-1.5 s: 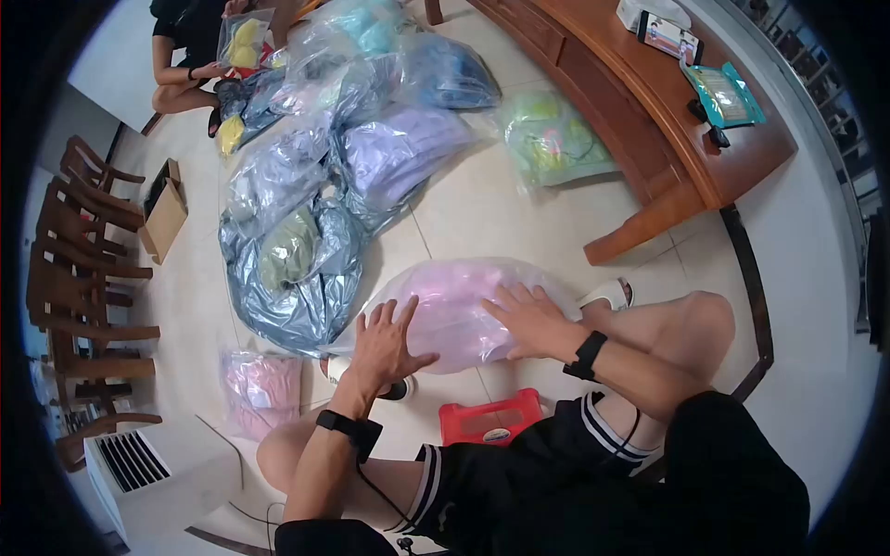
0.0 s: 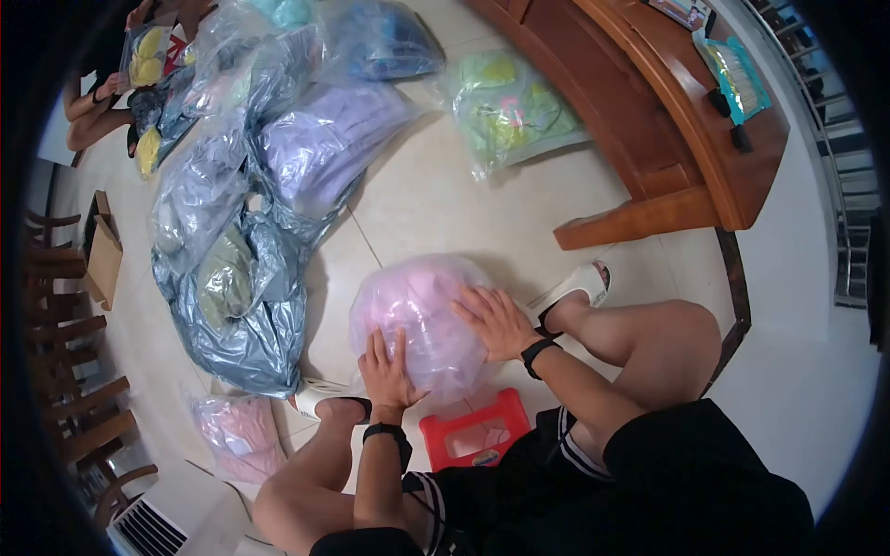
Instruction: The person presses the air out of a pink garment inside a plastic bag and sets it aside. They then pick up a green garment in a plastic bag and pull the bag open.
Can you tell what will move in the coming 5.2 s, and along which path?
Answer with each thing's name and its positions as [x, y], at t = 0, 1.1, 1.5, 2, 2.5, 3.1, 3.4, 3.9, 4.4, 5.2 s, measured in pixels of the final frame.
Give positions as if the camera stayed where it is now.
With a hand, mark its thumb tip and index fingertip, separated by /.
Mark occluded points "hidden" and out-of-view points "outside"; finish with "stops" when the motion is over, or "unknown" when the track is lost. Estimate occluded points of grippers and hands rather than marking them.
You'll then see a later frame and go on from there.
left hand: [439, 381]/[395, 327] [439, 368]/[404, 324] [440, 365]/[406, 322] [438, 362]/[407, 321] [436, 361]/[407, 321] [434, 359]/[407, 323] [434, 356]/[408, 322] [430, 343]/[406, 309] [417, 318]/[406, 308] [428, 327]/[410, 300]
right hand: [478, 356]/[454, 300] [470, 351]/[452, 300] [466, 346]/[451, 298] [460, 344]/[447, 297] [457, 343]/[447, 298] [455, 342]/[445, 298] [455, 339]/[446, 297] [447, 321]/[445, 294] [447, 312]/[445, 293] [443, 320]/[445, 288]

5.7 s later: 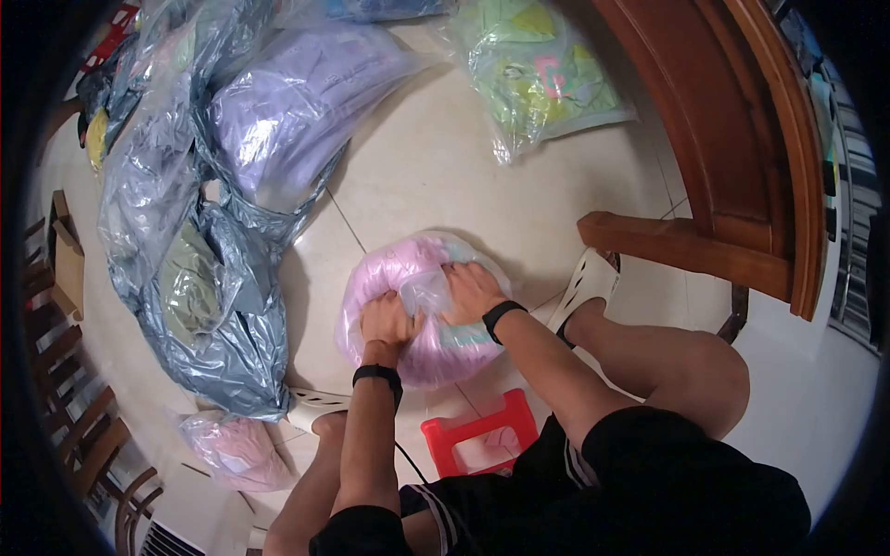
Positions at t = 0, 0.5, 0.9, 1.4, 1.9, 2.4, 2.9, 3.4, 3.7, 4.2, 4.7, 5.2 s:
clear bag of pink garments: [421, 309] [417, 284] [426, 315] [426, 297] [425, 296] [425, 304] [425, 278] [438, 312] [446, 305] [444, 301] [462, 314] [339, 286]
left hand: [422, 310]/[405, 306] [415, 307]/[400, 301] [443, 391]/[428, 381] [390, 428]/[369, 409] [393, 410]/[382, 402] [349, 431]/[340, 421] [308, 525]/[296, 502] [309, 508]/[312, 494] [318, 485]/[312, 473] [375, 449]/[331, 407] [464, 473]/[439, 483] [223, 544]/[254, 552]
right hand: [437, 311]/[447, 275] [443, 305]/[446, 282] [484, 390]/[487, 366] [532, 362]/[527, 344] [534, 364]/[527, 350] [570, 353]/[572, 339] [655, 391]/[668, 381] [648, 382]/[660, 372] [631, 377]/[634, 359] [608, 439]/[607, 404] [617, 476]/[620, 444] [613, 468]/[617, 436]

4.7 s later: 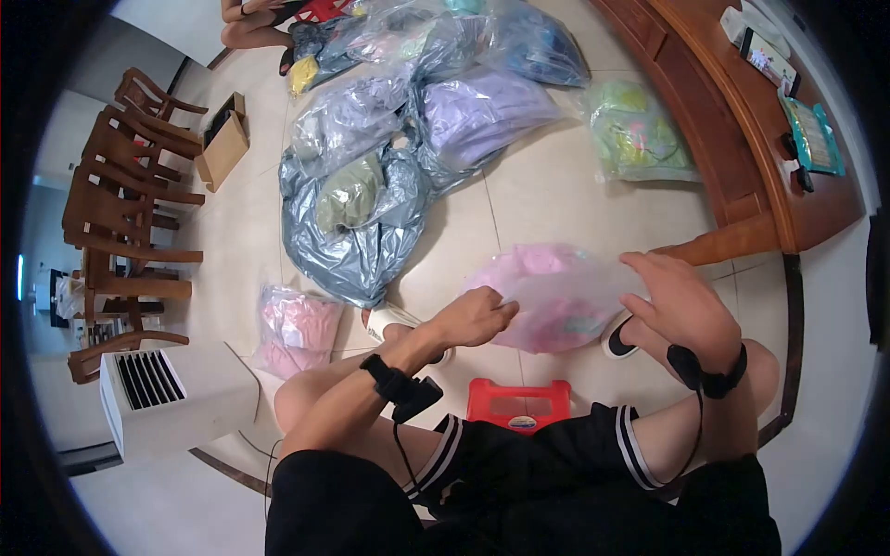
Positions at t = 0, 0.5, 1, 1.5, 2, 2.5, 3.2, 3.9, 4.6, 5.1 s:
clear bag of pink garments: [545, 296] [461, 246] [310, 205] [284, 227] stops
large clear plastic bag: [636, 133] [636, 133] [636, 133] [636, 133] [636, 133] [633, 131] [628, 162] [542, 324] [572, 333] [565, 342]
bunch of packaged green garments: [636, 133] [636, 133] [636, 133] [636, 133] [636, 133] [633, 131] [634, 169] [545, 326] [572, 333] [564, 344]
left hand: [518, 304]/[490, 329] [360, 191]/[365, 217] [244, 187]/[253, 177] [356, 237]/[345, 216] [354, 251]/[345, 227] [343, 236]/[336, 215] [403, 236]/[392, 205] [495, 327]/[489, 329] [543, 337]/[536, 344] [512, 292]/[505, 297]
right hand: [632, 297]/[632, 262] [629, 291]/[631, 265] [616, 294]/[619, 270] [626, 264]/[630, 267] [604, 212]/[612, 194] [605, 172]/[600, 180] [667, 152]/[667, 166] [621, 260]/[626, 276] [559, 350]/[577, 364] [596, 327]/[596, 322]

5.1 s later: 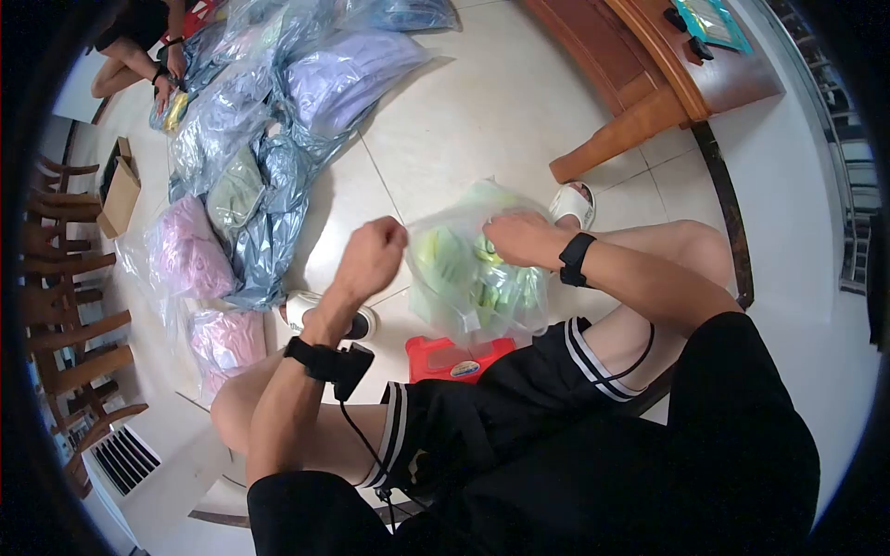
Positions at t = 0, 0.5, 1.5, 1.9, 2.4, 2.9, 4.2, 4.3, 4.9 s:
large clear plastic bag: [477, 271] [438, 249] [430, 233] [425, 231] [425, 238] [431, 234] [428, 146] [427, 133] [293, 40]
bunch of packaged green garments: [477, 274] [448, 256] [433, 232] [431, 231] [424, 235] [423, 232] [400, 166] [396, 144] [417, 190]
left hand: [399, 233]/[396, 241] [339, 191]/[335, 200] [384, 226]/[379, 231] [389, 229]/[384, 234] [402, 263]/[397, 264] [339, 238]/[326, 236] [378, 95]/[356, 122] [379, 82]/[356, 111] unknown
right hand: [506, 247]/[505, 243] [517, 287]/[492, 253] [456, 259]/[421, 236] [450, 271]/[418, 250] [483, 290]/[484, 288] [514, 276]/[519, 273] [499, 297]/[497, 288] stops

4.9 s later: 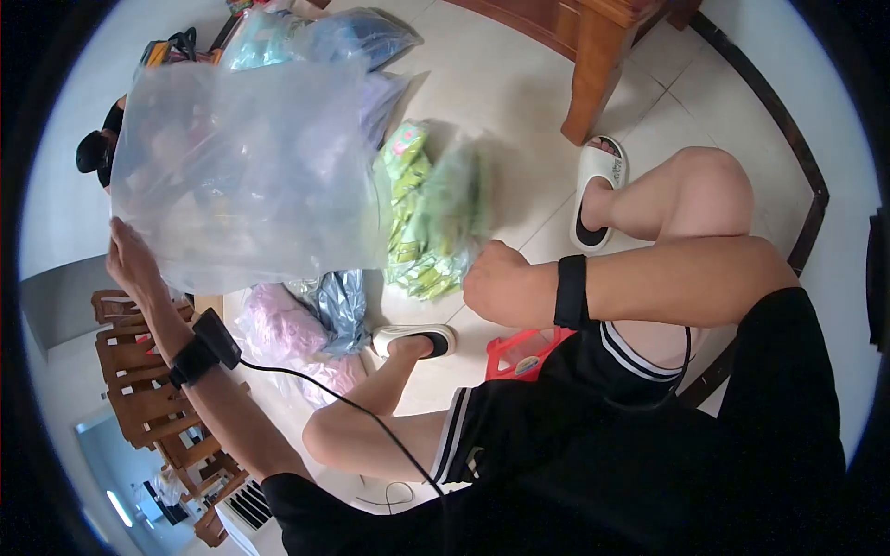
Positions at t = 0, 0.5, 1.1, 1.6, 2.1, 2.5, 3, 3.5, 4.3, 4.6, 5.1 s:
large clear plastic bag: [250, 174] [284, 271] [311, 308] [287, 322] [313, 299] stops
green garment in small clear bag: hidden hidden hidden hidden hidden hidden hidden [392, 261] [417, 250] [412, 265] [426, 274]
left hand: [113, 220]/[134, 235] [282, 345]/[281, 351] [266, 341]/[270, 341] [233, 377]/[237, 382] [307, 349]/[308, 353] [357, 298]/[344, 287] [426, 252]/[415, 252] [336, 251]/[356, 244] [378, 274]/[387, 272] [402, 272]/[426, 279] [409, 270]/[431, 286]
right hand: [508, 302]/[505, 300] [520, 311]/[515, 307] [501, 312]/[500, 308] [498, 311]/[500, 306] [501, 311]/[502, 307] [500, 312]/[499, 308] [503, 296]/[502, 293] [435, 287]/[396, 230] [411, 245]/[434, 240] [410, 260]/[428, 252] [423, 291]/[442, 274]

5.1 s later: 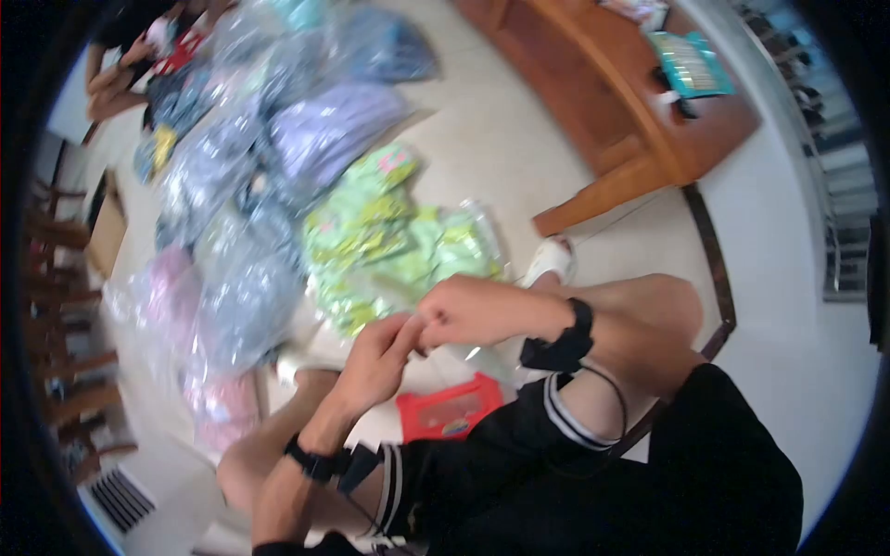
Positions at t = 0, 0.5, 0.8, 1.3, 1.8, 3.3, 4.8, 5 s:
green garment in small clear bag: [434, 327] [455, 285] [452, 273] [428, 292] [427, 286] [422, 285] [418, 312] [419, 312]
left hand: [420, 318]/[430, 340] [404, 309]/[407, 336] [378, 337]/[369, 351] [382, 330]/[364, 321] [380, 284]/[370, 251] [340, 286]/[339, 276] [405, 336]/[404, 330] [407, 336]/[406, 330]
right hand: [427, 344]/[451, 332] [440, 252]/[462, 258] [496, 219]/[515, 223] [463, 285]/[481, 283] [458, 285]/[475, 280] [507, 238]/[496, 234] [426, 333]/[437, 326] [426, 334]/[436, 326]

